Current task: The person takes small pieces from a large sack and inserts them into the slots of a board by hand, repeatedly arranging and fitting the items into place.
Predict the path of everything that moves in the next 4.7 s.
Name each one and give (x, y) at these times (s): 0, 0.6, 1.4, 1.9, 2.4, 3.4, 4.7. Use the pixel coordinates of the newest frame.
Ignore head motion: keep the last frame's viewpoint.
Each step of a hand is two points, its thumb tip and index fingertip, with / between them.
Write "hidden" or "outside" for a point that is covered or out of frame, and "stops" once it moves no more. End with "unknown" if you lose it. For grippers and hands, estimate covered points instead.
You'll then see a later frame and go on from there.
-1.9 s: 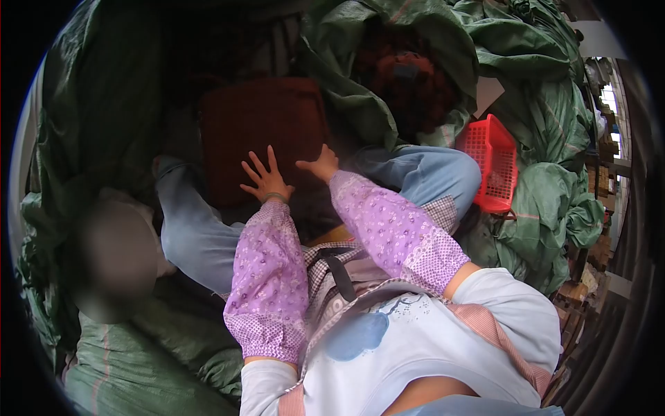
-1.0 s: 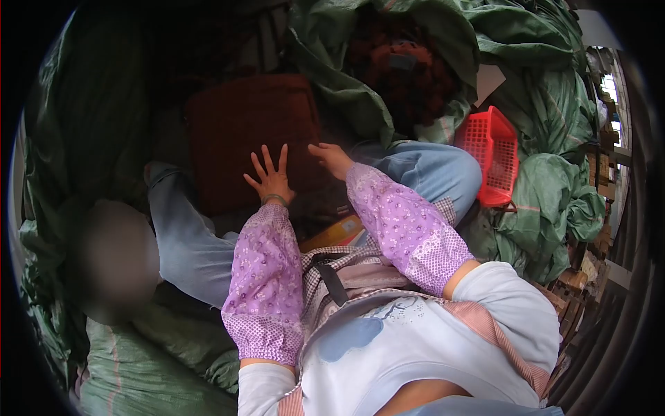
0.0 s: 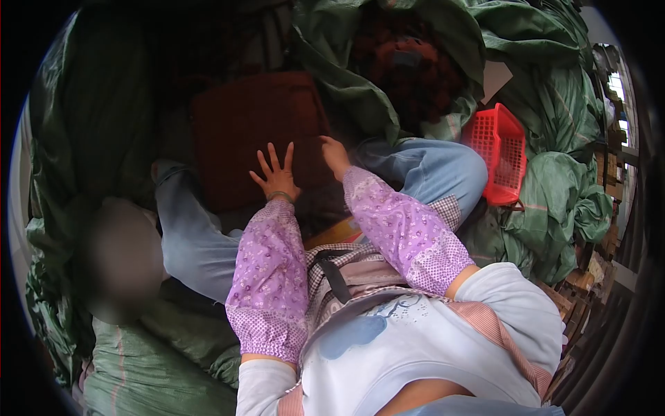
small stack of red-brown pieces: hidden hidden hidden hidden (298, 117) (293, 132) (301, 118)
left hand: (296, 191)/(291, 144) (294, 191)/(290, 144) (287, 186)/(284, 141) (285, 187)/(286, 143) (272, 160)/(249, 142) (275, 168)/(258, 160) (275, 164)/(257, 156)
right hand: (322, 143)/(319, 139) (303, 146)/(307, 143) (307, 160)/(318, 153) (303, 159)/(313, 148) (287, 121)/(286, 114) (291, 119)/(289, 124) (297, 124)/(298, 117)

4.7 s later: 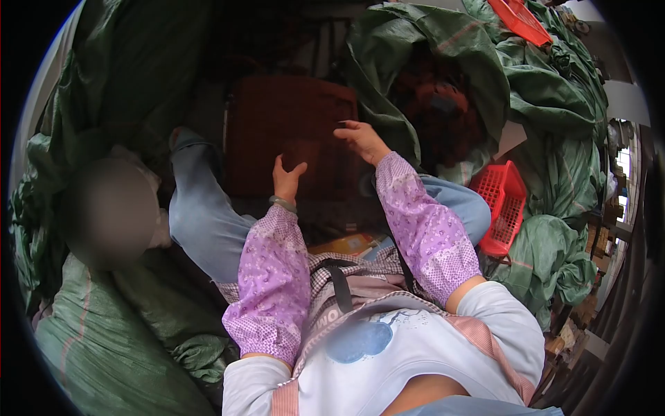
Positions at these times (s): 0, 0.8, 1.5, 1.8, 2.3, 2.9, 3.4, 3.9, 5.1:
small stack of red-brown pieces: (341, 128) (327, 125) (319, 157) (320, 156) (374, 138) (480, 94) hidden hidden hidden
left hand: (305, 163)/(288, 152) (298, 158)/(284, 146) (321, 169)/(310, 144) (315, 167)/(302, 142) (332, 149)/(318, 133) (428, 120)/(424, 106) (328, 167)/(314, 119) (327, 170)/(306, 123) (306, 189)/(297, 143)
right hand: (337, 132)/(338, 127) (317, 126)/(325, 115) (322, 171)/(319, 148) (323, 167)/(329, 148) (370, 141)/(371, 127) (488, 102)/(489, 101) (484, 83)/(489, 84) (492, 48)/(489, 47) (336, 134)/(351, 122)

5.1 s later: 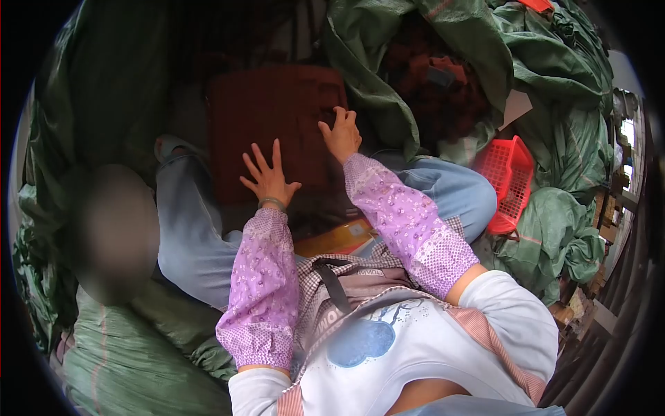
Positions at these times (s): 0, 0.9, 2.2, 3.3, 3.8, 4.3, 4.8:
small stack of red-brown pieces: (328, 112) (349, 121) (312, 133) (463, 86) hidden hidden hidden
left hand: (296, 187)/(279, 141) (309, 189)/(310, 144) (314, 151)/(283, 124) (483, 105)/(442, 62) (279, 177)/(256, 153) (292, 195)/(274, 149) (295, 194)/(274, 149)
right hand: (322, 124)/(338, 109) (347, 122)/(351, 117) (321, 117)/(331, 118) (471, 99)/(469, 89) (333, 132)/(335, 131) (305, 180)/(316, 149) (303, 189)/(315, 172)

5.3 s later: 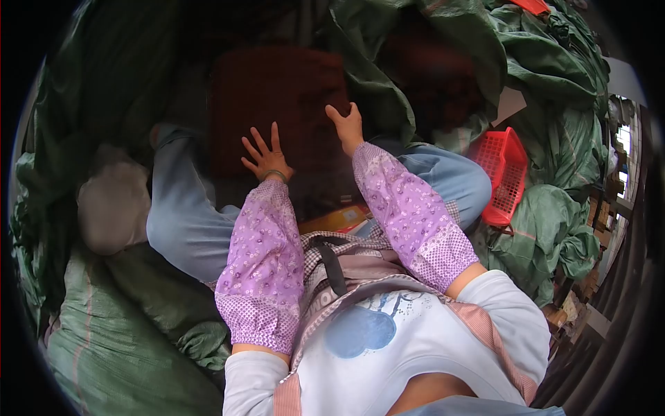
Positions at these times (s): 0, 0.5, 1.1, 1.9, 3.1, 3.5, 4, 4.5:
left hand: (289, 170)/(274, 122) (290, 172)/(272, 124) (292, 172)/(274, 123) (282, 175)/(274, 127) (282, 172)/(273, 126) (314, 151)/(313, 122) (321, 151)/(321, 141) (311, 142)/(315, 136)
right hand: (326, 109)/(338, 104) (300, 135)/(308, 123) (437, 54)/(456, 56) (321, 144)/(324, 142) (361, 88)/(371, 76) (401, 96)/(407, 88) (335, 150)/(338, 142) (353, 115)/(358, 117)

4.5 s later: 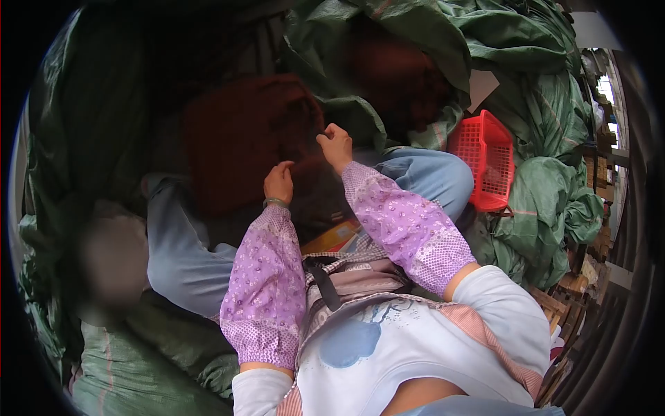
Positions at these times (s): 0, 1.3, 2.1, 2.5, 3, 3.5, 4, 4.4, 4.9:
small red-brown piece: (309, 158) (421, 95) hidden hidden hidden hidden hidden hidden hidden
small stack of red-brown pieces: hidden hidden hidden hidden (292, 162) (287, 162) (276, 191) (274, 196) (399, 47)
left hand: (287, 170)/(290, 163) (300, 177)/(299, 165) (229, 193)/(203, 194) (232, 192)/(208, 198) (239, 190)/(217, 198) (231, 196)/(232, 206) (260, 188)/(271, 184) (257, 184)/(266, 181) (252, 187)/(260, 185)
right hand: (320, 136)/(326, 136) (420, 96)/(423, 89) (284, 159)/(289, 155) (263, 170)/(270, 164) (294, 152)/(304, 146) (277, 174)/(278, 164) (274, 194)/(274, 181) (278, 198)/(275, 186) (408, 46)/(408, 54)

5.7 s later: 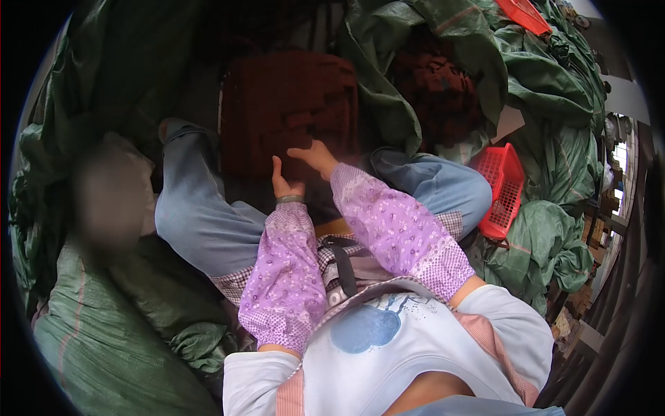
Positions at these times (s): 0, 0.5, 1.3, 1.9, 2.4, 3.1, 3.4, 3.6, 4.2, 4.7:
small stack of red-brown pieces: hidden hidden (301, 141) (308, 130) (296, 143) (290, 166) (291, 165) (291, 167) (293, 161) (442, 91)
right hand: (289, 150)/(292, 142) (301, 118)/(303, 127) (295, 141)/(298, 136) (308, 132)/(313, 121) (295, 149)/(298, 134) (299, 177)/(300, 150) (299, 168)/(297, 151) (298, 164)/(300, 152) (303, 172)/(310, 158) (450, 96)/(450, 99)

